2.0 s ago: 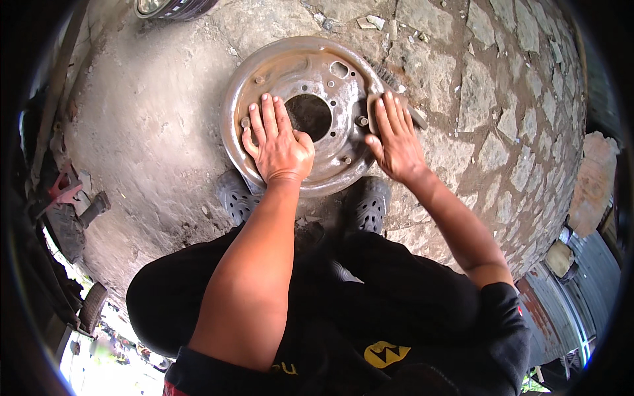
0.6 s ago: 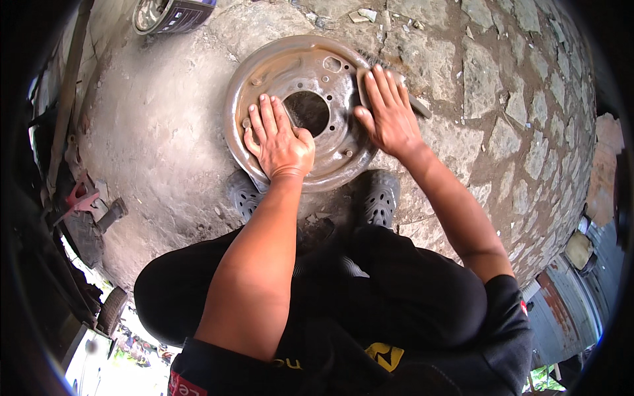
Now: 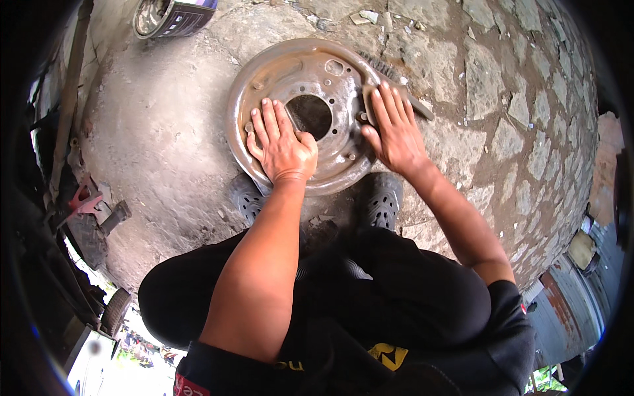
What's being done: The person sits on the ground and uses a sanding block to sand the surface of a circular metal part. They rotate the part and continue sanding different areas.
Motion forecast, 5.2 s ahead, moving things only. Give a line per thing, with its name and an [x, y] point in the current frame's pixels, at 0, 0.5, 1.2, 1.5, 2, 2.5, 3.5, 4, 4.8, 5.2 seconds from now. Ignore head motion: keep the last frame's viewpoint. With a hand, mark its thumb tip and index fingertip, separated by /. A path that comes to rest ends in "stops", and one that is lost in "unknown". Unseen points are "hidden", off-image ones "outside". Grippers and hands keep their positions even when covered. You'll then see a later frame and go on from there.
brown sanding block: [375, 100] [382, 106] [368, 100] [358, 78] [380, 102] [391, 108] [377, 86] [381, 102] [378, 94] [378, 91]
right hand: [362, 124]/[375, 87] [364, 131]/[374, 95] [360, 125]/[366, 89] [354, 105]/[360, 72] [388, 123]/[385, 98] [378, 132]/[385, 102] [360, 114]/[377, 79] [364, 130]/[377, 94] [362, 124]/[375, 89] [363, 121]/[375, 86]

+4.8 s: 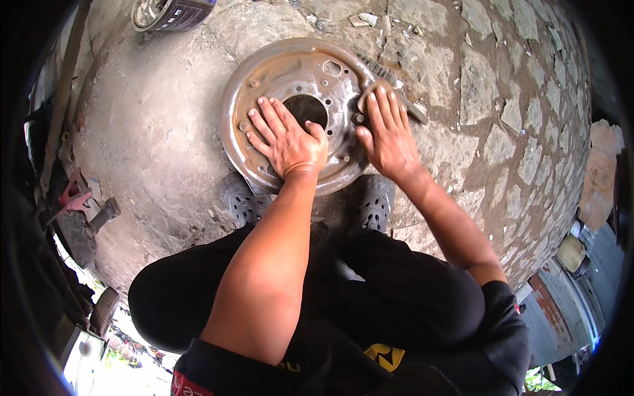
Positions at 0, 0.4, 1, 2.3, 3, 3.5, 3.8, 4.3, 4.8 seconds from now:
brown sanding block: [375, 96] [376, 93] [375, 86] [375, 76] [380, 97] [374, 79] [377, 77] [387, 99] [386, 101]
right hand: [358, 125]/[372, 91] [359, 122]/[372, 88] [360, 118]/[371, 84] [356, 110]/[371, 79] [360, 133]/[373, 98] [356, 116]/[370, 83] [374, 105]/[379, 78] [376, 118]/[382, 94] [384, 132]/[382, 106]

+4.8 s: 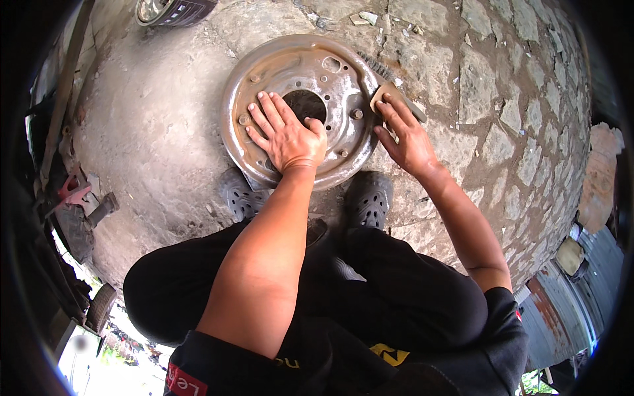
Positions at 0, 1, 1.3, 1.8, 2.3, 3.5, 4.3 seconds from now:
brown sanding block: [384, 99] [379, 81] [381, 94] [379, 79] [377, 81] [384, 116] [375, 133]
right hand: [382, 129]/[380, 104] [354, 113]/[374, 78] [355, 122]/[373, 87] [353, 110]/[370, 77] [353, 112]/[370, 79] [364, 149]/[376, 116] [359, 169]/[363, 136]

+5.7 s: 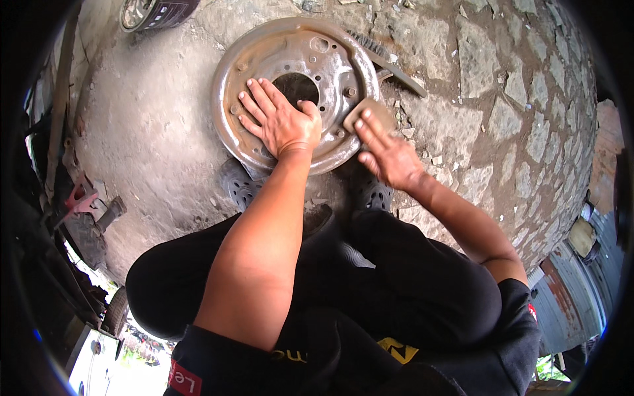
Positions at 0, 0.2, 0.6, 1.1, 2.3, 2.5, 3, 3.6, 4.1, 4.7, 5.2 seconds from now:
brown sanding block: [369, 118] [369, 115] [372, 120] [380, 102] [374, 113] [376, 103] [380, 109] [387, 82] [383, 60] [374, 58] [376, 68]
right hand: [361, 160]/[356, 128] [365, 154]/[360, 121] [362, 158]/[361, 122] [367, 148]/[367, 112] [363, 145]/[365, 110] [362, 140]/[366, 106] [373, 140]/[369, 108] [374, 85]/[403, 68] [368, 48]/[389, 52] [362, 54]/[386, 46] [362, 78]/[397, 66]

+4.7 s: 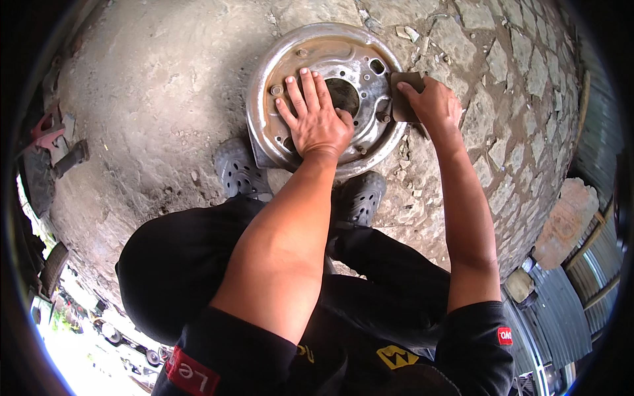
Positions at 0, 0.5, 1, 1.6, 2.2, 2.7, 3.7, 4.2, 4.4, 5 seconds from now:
right hand: [400, 87]/[419, 88] [389, 106]/[419, 107] [395, 106]/[411, 112] [394, 104]/[404, 112] [394, 106]/[404, 111] [396, 99]/[408, 105] [396, 99]/[408, 103] [396, 102]/[408, 107] stops

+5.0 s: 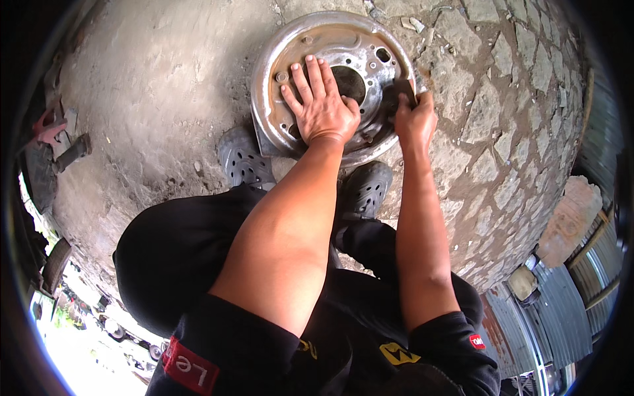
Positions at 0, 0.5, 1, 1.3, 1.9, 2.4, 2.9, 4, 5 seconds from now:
round metal brake backing plate: [335, 87] [334, 87] [334, 87] [337, 87] [341, 80] [349, 80] [352, 6] [348, 89] [352, 99]
brown sanding block: [405, 94] [404, 85] [425, 110] [486, 117] [569, 191] [582, 178] [581, 194] [572, 211] [377, 120]
right hand: [402, 95]/[412, 100] [404, 84]/[415, 91] [419, 108]/[423, 105] [478, 111]/[484, 114] [567, 189]/[565, 181] [582, 182]/[582, 164] [585, 191]/[587, 175] [582, 208]/[586, 192] [382, 118]/[391, 113]

